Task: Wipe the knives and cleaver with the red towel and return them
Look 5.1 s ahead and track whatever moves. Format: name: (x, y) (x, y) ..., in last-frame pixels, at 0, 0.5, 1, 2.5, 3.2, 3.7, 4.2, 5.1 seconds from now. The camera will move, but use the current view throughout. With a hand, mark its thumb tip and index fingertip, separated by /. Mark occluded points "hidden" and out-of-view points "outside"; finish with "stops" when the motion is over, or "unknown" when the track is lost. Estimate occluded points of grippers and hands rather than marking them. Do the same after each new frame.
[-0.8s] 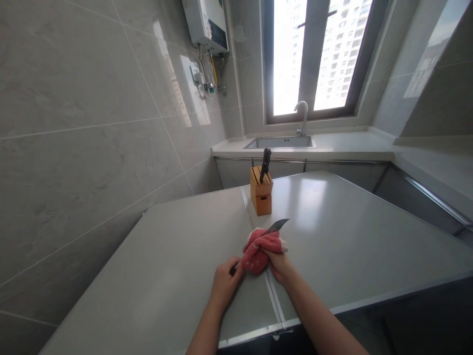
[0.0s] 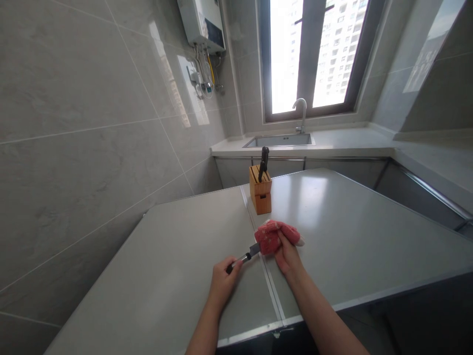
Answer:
red towel: (273, 238) (280, 235) (283, 234) (254, 255) (259, 250) (258, 247) (252, 257) (254, 261)
long pointed kitchen knife: (255, 249) (255, 250) (255, 249) (259, 238) (269, 231) (267, 232) (262, 238) (267, 243)
left hand: (241, 261)/(240, 270) (238, 260)/(237, 268) (238, 260)/(237, 268) (243, 266)/(245, 269) (244, 264)/(245, 273) (241, 262)/(243, 270) (240, 263)/(241, 266) (245, 270)/(245, 262)
right hand: (278, 229)/(275, 226) (285, 226)/(284, 226) (289, 226)/(288, 226) (253, 254)/(252, 241) (258, 244)/(258, 238) (257, 244)/(255, 238) (246, 257)/(245, 248) (252, 252)/(248, 247)

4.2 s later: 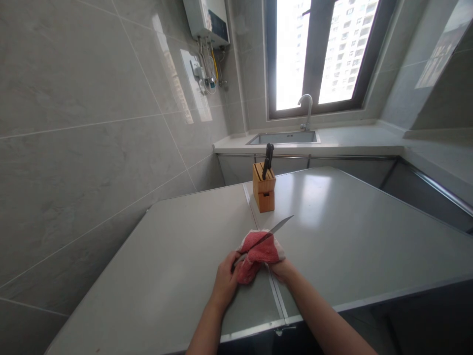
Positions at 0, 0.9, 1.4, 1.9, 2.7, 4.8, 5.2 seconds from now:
red towel: (256, 254) (258, 259) (258, 257) (258, 259) (258, 258) (254, 254) (253, 264)
long pointed kitchen knife: (266, 236) (270, 241) (263, 237) (263, 234) (267, 236) (265, 224) (246, 227)
left hand: (243, 261)/(244, 264) (248, 267)/(248, 259) (242, 261)/(247, 264) (241, 260)/(242, 270) (244, 264)/(243, 270) (250, 264)/(251, 267) (233, 254)/(236, 251)

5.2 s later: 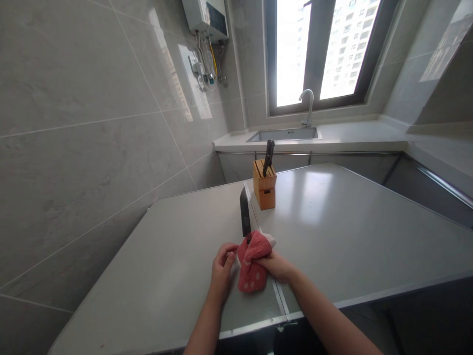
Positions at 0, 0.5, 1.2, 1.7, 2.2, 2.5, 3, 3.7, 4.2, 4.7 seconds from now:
red towel: (253, 261) (251, 273) (251, 263) (251, 262) (251, 259) (250, 263) (250, 264) (250, 265) (252, 270) (252, 280)
long pointed kitchen knife: (246, 225) (225, 244) (215, 245) (212, 247) (210, 248) (210, 249) (210, 247) (210, 246) (209, 247) (215, 243)
right hand: (251, 258)/(248, 251) (246, 276)/(239, 264) (248, 267)/(244, 257) (248, 265)/(243, 253) (250, 261)/(247, 254) (247, 265)/(244, 256) (248, 267)/(243, 258) (248, 265)/(242, 255) (247, 261)/(241, 258) (246, 276)/(242, 268)

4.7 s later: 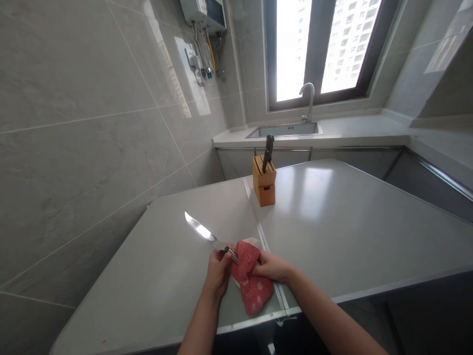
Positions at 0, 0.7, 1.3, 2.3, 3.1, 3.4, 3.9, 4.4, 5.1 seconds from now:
right hand: (245, 272)/(241, 264) (249, 270)/(241, 261) (247, 269)/(239, 262) (242, 265)/(235, 251) (244, 258)/(239, 251) (244, 266)/(239, 252) (244, 268)/(239, 256) (245, 269)/(238, 254) (244, 268)/(236, 246)

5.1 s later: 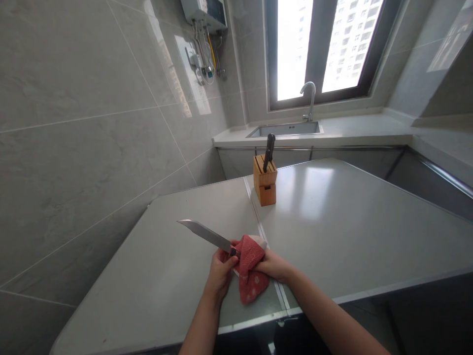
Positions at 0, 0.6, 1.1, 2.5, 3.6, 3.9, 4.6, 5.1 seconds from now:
red towel: (251, 268) (251, 267) (252, 265) (253, 265) (256, 258) stops
long pointed kitchen knife: (216, 239) (215, 236) (206, 240) (214, 236) (241, 126) (262, 130) (263, 135) (268, 142)
left hand: (237, 257)/(237, 243) (232, 252)/(234, 243) (224, 252)/(224, 245) (235, 252)/(233, 245) (230, 120)/(234, 124) (251, 118)/(251, 127) (254, 124)/(255, 134) (258, 132)/(260, 141)
right hand: (245, 268)/(237, 246) (247, 265)/(238, 246) (247, 262)/(243, 250) (248, 259)/(243, 247) (253, 255)/(249, 245) stops

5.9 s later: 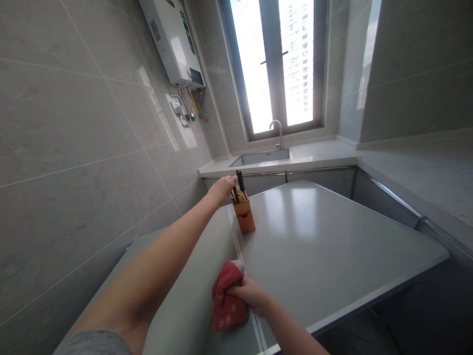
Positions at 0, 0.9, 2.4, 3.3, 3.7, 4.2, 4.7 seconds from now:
red towel: (228, 297) (229, 297) (227, 296) (228, 295) (227, 296) (227, 287) (235, 276)
black-handled cleaver: (241, 181) (241, 182) (238, 179) (204, 157) (179, 213) (210, 255) (235, 255)
left hand: (227, 191)/(236, 185) (242, 182)/(236, 178) (235, 158)/(234, 152) (152, 156)/(148, 158) (143, 250)/(141, 255) (172, 307)/(173, 305) (200, 317)/(203, 320)
right hand: (224, 291)/(224, 279) (224, 292)/(224, 280) (223, 292)/(224, 277) (225, 292)/(223, 281) (224, 292)/(224, 282) (225, 283)/(226, 275) (234, 269)/(233, 264)

